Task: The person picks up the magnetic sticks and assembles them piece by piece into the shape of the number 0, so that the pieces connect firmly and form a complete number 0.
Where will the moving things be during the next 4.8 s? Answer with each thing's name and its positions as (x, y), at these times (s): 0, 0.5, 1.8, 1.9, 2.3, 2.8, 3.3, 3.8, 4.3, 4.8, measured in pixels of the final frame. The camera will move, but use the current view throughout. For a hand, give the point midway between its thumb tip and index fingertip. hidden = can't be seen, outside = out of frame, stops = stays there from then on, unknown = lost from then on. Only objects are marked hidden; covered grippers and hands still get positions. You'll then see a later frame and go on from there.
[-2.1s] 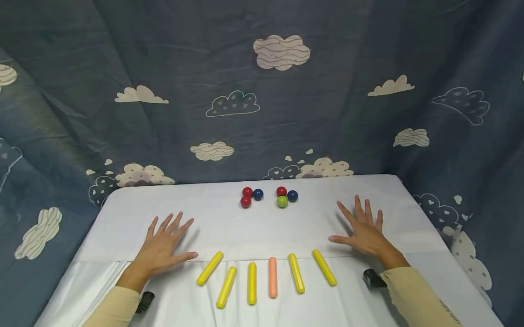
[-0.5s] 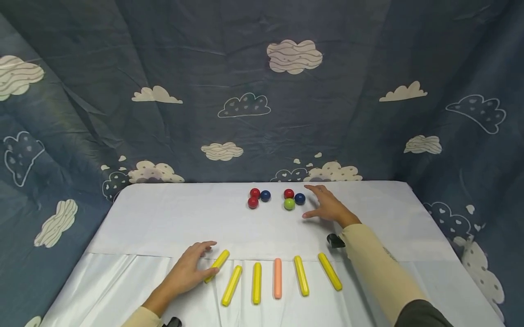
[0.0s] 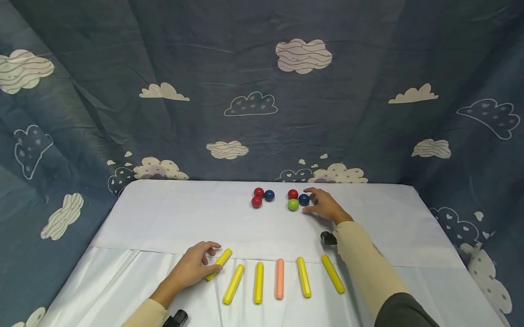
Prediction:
yellow magnetic stick: (219, 264) (219, 264) (248, 220) (250, 219) (253, 217) stops
blue magnetic ball: (304, 200) (304, 198) (305, 199) (305, 198) (306, 199) (306, 200) (309, 198) (305, 199) (281, 213) (277, 214)
left hand: (230, 256) (231, 261) (258, 220) (259, 218) (262, 217) stops
right hand: (310, 200) (309, 198) (310, 198) (310, 198) (311, 199) (311, 199) (316, 197) (313, 199) (288, 213) (284, 212)

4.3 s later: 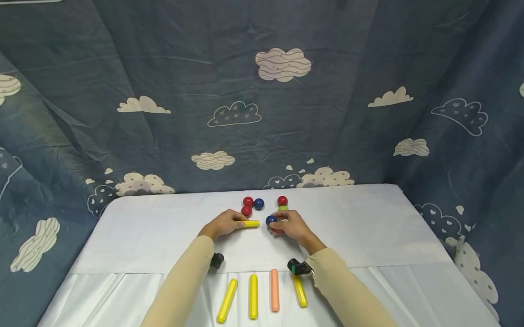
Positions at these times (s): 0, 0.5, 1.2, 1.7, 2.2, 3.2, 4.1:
red magnetic ball: (246, 211) (246, 211) (246, 211) (246, 211) (246, 211) (246, 211) (221, 218)
green magnetic ball: (283, 209) (285, 209) (314, 217) stops
left hand: (254, 222) (254, 222) (254, 222) (248, 220) (249, 214) (254, 211) (233, 218)

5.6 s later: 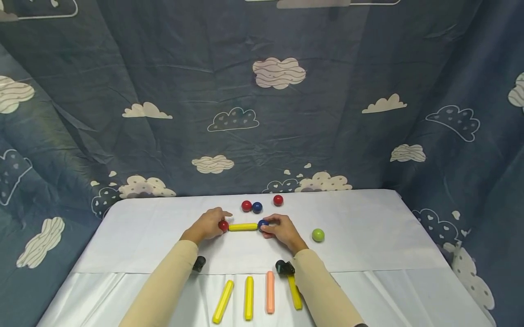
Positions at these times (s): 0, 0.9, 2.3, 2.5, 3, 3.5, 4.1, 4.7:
left hand: (235, 226) (236, 227) (236, 225) (235, 224) (226, 223) (235, 275) (236, 287) (233, 282)

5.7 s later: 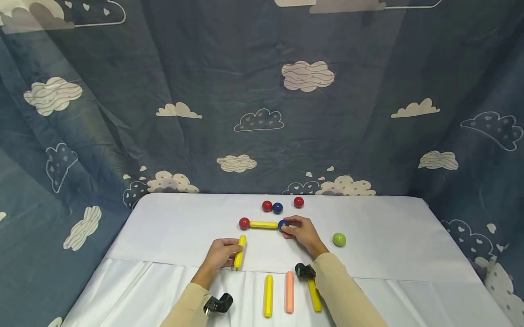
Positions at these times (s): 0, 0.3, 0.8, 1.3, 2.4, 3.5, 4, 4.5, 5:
red magnetic ball: (267, 206) (267, 206) (267, 206) (267, 206) (267, 206) (265, 206) (256, 205) (247, 219) (233, 236)
left hand: (250, 244) (247, 238) (247, 236) (247, 236) (250, 215) (276, 207) (268, 207) (262, 221) (250, 237)

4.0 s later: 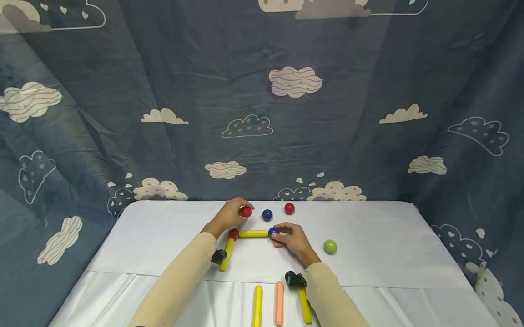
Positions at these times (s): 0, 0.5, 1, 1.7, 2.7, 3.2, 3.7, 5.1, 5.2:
red magnetic ball: (246, 212) (236, 226) (221, 244) (215, 270) (217, 272) (220, 271) (226, 273) stops
left hand: (258, 214) (251, 229) (239, 246) (230, 271) (234, 273) (235, 271) stops
right hand: (281, 230) (280, 230) (280, 230) (281, 230) (281, 230) (281, 230) (280, 230) (291, 250) (296, 260)

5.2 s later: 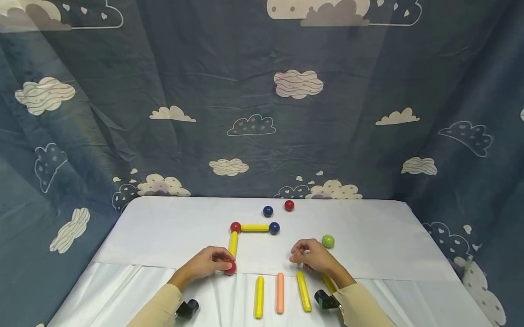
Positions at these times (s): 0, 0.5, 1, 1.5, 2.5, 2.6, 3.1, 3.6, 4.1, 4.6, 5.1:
yellow magnetic stick: (304, 291) (303, 291) (304, 288) (262, 284) (226, 295) stops
right hand: (297, 254) (306, 280) (305, 276) (267, 274) (235, 287) (235, 287) (234, 287) (242, 276) (276, 249) (319, 231) (334, 234)

